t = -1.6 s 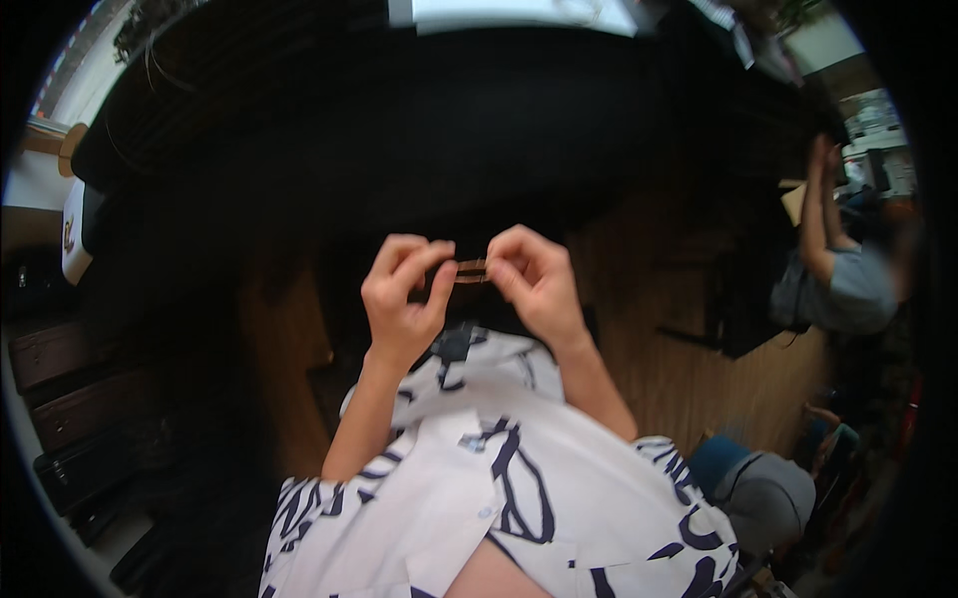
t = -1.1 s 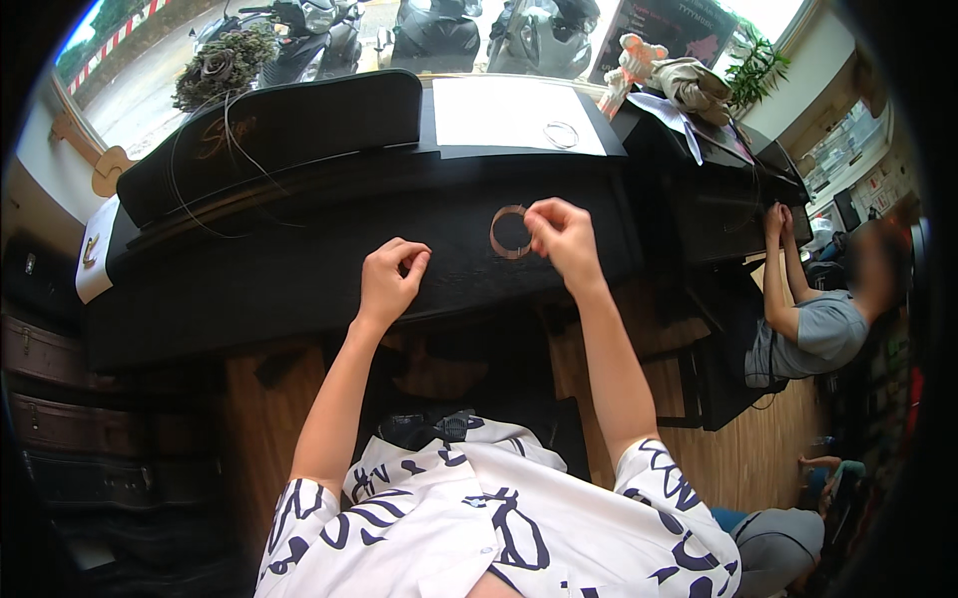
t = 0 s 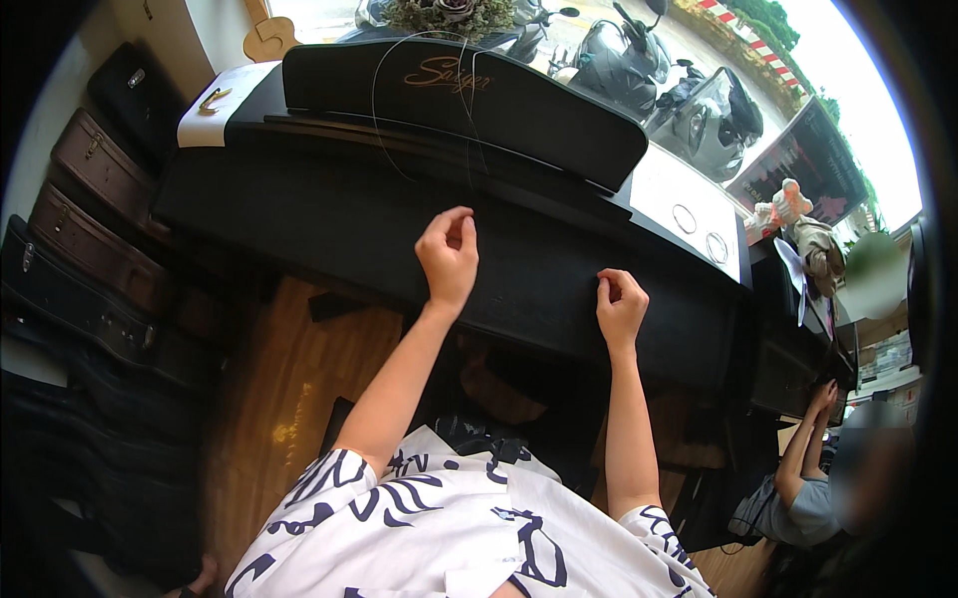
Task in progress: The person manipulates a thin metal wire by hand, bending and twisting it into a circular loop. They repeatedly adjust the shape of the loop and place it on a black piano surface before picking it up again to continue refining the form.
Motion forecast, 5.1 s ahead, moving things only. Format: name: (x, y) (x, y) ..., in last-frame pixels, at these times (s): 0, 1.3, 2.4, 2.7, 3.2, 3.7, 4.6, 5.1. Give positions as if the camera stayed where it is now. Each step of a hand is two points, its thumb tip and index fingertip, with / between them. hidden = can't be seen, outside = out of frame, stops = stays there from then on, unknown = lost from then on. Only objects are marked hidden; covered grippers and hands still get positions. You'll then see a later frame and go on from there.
thin silver wire: (469, 120) (578, 193) (681, 252) (680, 292) (707, 317) (702, 306) (631, 266) (642, 318)
left hand: (467, 217)/(469, 212) (490, 209)/(491, 207) (606, 382)/(634, 380) (605, 407)/(629, 397) (599, 439)/(610, 420) (591, 444)/(600, 431) (609, 84)/(609, 86) (601, 76)/(617, 85)
right hand: (606, 278)/(605, 276) (627, 320)/(618, 355) (556, 459)/(558, 470) (587, 471)/(589, 481) (633, 481)/(613, 473) (635, 450)/(617, 421) (575, 399)/(562, 417) (609, 398)/(592, 421)

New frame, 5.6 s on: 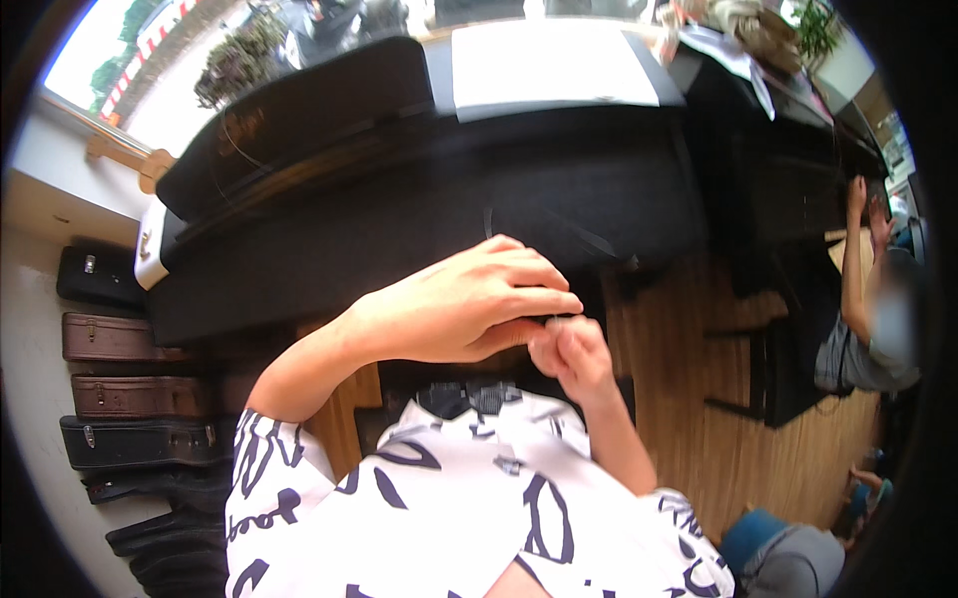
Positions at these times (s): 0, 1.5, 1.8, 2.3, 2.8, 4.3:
thin silver wire: (576, 235) (513, 319) (520, 323) (477, 377) (501, 398) (478, 381)
left hand: (540, 331)/(568, 310) (490, 372)/(489, 365) (482, 375)/(482, 372) (468, 382)/(460, 375) (487, 370)/(491, 368) (453, 352)/(462, 360)
right hand: (569, 329)/(557, 368) (505, 357)/(457, 330) (476, 344)/(464, 318) (457, 412)/(475, 413) (457, 441)/(445, 441) (485, 403)/(523, 412)

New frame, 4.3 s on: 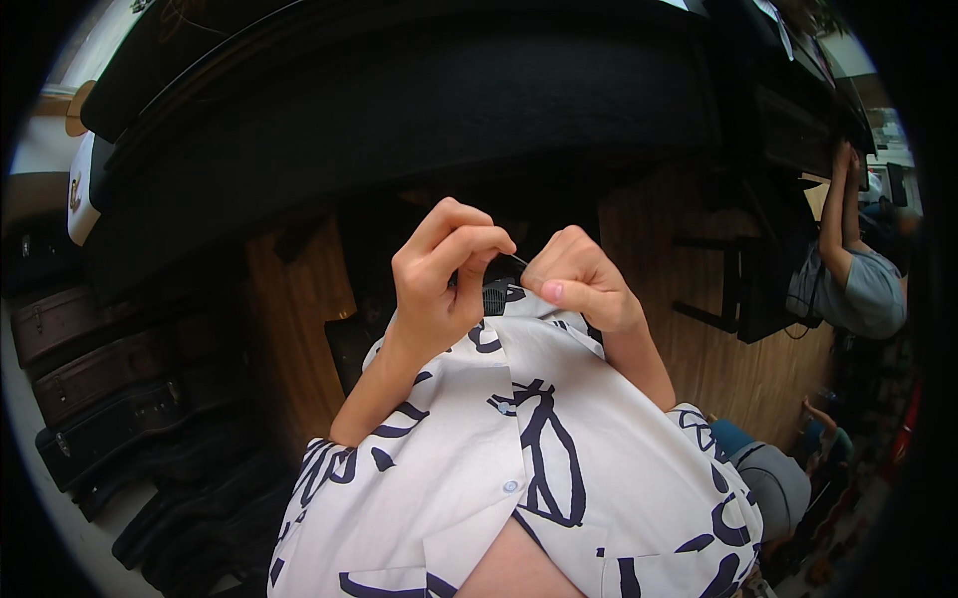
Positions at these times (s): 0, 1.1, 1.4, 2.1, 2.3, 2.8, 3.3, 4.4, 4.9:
thin silver wire: (527, 269) (535, 252) (536, 252) (534, 248) (533, 247) (537, 242) (540, 236) (547, 238) (536, 242)
left hand: (490, 236)/(506, 244) (496, 227)/(502, 223) (496, 229)/(500, 228) (510, 238)/(514, 230) (513, 245)/(518, 238) (539, 278)/(528, 262) (543, 269)/(535, 244) (508, 241)/(512, 223) (516, 244)/(517, 232)
right hand: (544, 296)/(576, 305) (577, 225)/(594, 262) (567, 238)/(588, 273) (575, 234)/(596, 267) unknown

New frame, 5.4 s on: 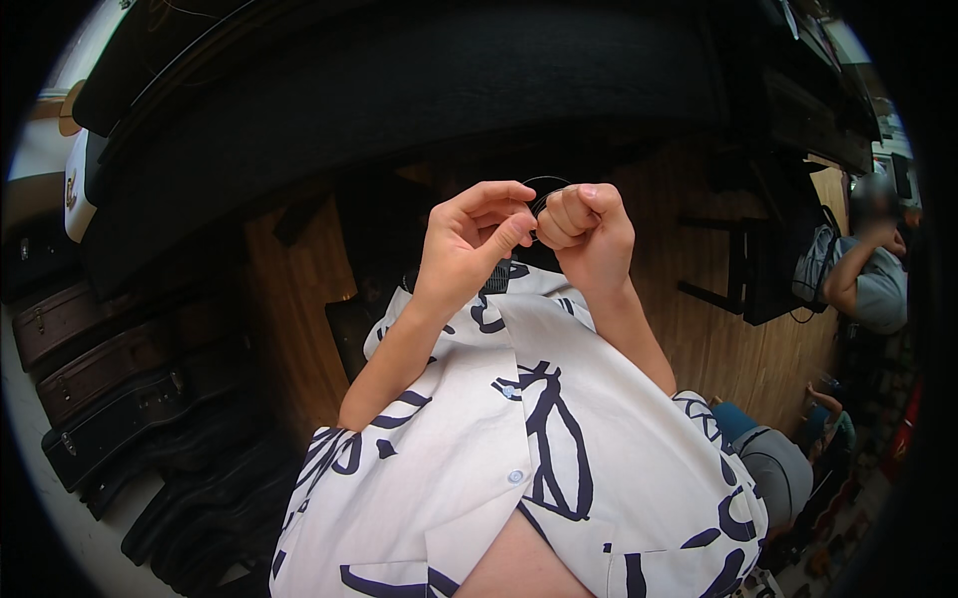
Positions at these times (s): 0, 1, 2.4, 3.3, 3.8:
thin silver wire: (543, 200) (542, 201) (540, 212) (526, 245) (514, 221)
left hand: (536, 225)/(532, 200) (530, 221)/(539, 211) (528, 220)/(532, 226) (519, 242)/(513, 271) (453, 217)/(466, 178)
right hand: (585, 188)/(597, 233) (585, 187)/(595, 230) (568, 179)/(557, 196) (537, 236)/(531, 231) (537, 202)/(534, 208)

